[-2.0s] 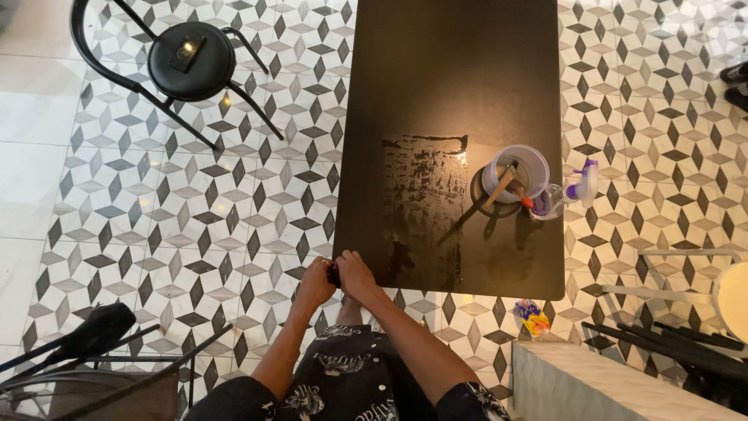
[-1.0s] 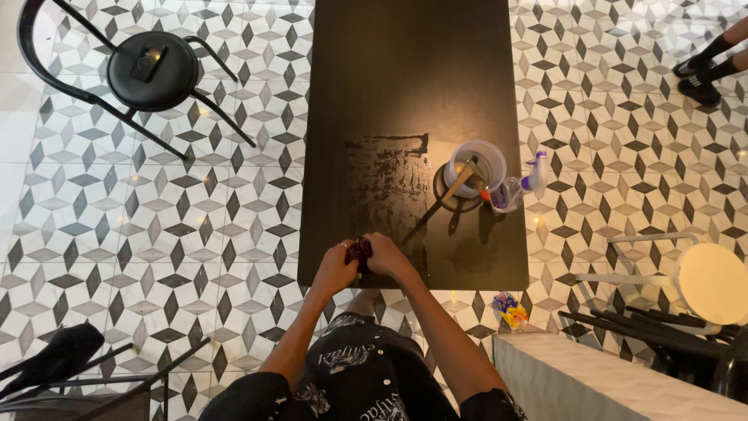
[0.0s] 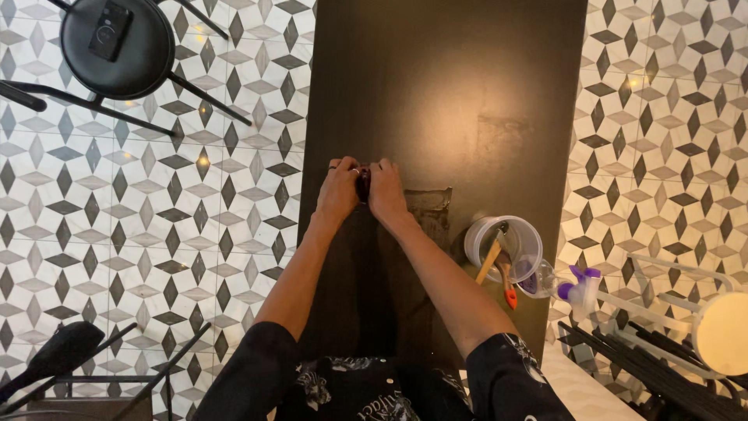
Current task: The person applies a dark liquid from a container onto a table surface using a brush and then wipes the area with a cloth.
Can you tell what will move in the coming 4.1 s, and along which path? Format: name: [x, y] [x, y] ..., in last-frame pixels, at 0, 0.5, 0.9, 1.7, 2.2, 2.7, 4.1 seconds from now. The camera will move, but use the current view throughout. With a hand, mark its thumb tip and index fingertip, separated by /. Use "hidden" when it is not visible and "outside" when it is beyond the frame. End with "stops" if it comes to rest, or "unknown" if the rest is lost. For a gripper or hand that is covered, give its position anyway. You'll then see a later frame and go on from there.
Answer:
dark red cloth: [363, 184] [364, 188] [368, 219] [367, 289] [367, 321] [362, 333] [367, 249]
left hand: [351, 186]/[360, 178] [356, 183]/[360, 184] [358, 216]/[361, 214] [357, 289]/[362, 286] [357, 318]/[360, 315] [354, 329]/[356, 328] [360, 254]/[366, 241]
right hand: [375, 182]/[371, 171] [372, 182]/[372, 181] [380, 217]/[376, 214] [379, 283]/[377, 282] [375, 312]/[376, 311] [373, 326]/[373, 324] [380, 255]/[379, 241]

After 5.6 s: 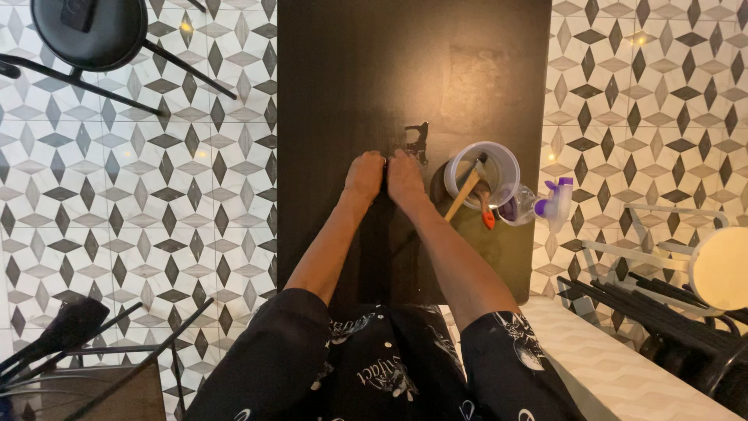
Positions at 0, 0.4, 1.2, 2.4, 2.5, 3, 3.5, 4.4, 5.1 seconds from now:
dark red cloth: [386, 175] [387, 203] [387, 254] [380, 262] [380, 261] [359, 199] [407, 112] [406, 163] [403, 199]
left hand: [375, 170]/[380, 168] [379, 196]/[382, 195] [377, 249]/[383, 245] [370, 260]/[373, 255] [370, 264]/[372, 257] [355, 193]/[360, 186] [398, 114]/[404, 106] [399, 159]/[402, 157] [398, 194]/[400, 194]
right hand: [394, 163]/[393, 166] [396, 187]/[395, 190] [394, 249]/[393, 246] [382, 265]/[388, 258] [383, 274]/[391, 264] [364, 202]/[377, 185] [417, 108]/[416, 105] [417, 154]/[416, 157] [414, 186]/[413, 191]

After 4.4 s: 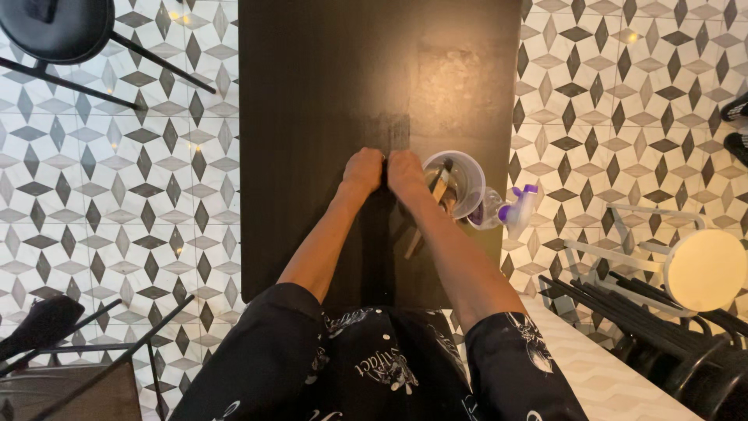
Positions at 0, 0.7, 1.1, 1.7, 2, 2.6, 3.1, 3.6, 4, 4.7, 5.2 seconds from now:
dark red cloth: [385, 171] [380, 208] [380, 233] [377, 267] [376, 275] [372, 293] [380, 282] [380, 285] [407, 276] [489, 272] [499, 258]
left hand: [376, 167]/[380, 166] [375, 203]/[377, 202] [373, 228]/[376, 228] [372, 267]/[373, 262] [370, 269]/[372, 264] [362, 295]/[373, 283] [370, 293]/[374, 283] [373, 298]/[376, 277] [398, 281]/[390, 261] [465, 282]/[456, 267] [442, 249]/[420, 240]
right hand: [396, 162]/[395, 164] [391, 196]/[390, 200] [390, 219]/[391, 224] [387, 266]/[387, 261] [388, 269]/[388, 268] [379, 303]/[378, 287] [391, 279]/[388, 273] [394, 279]/[383, 261] [418, 291]/[405, 276] [496, 273]/[486, 261] [508, 271]/[498, 248]

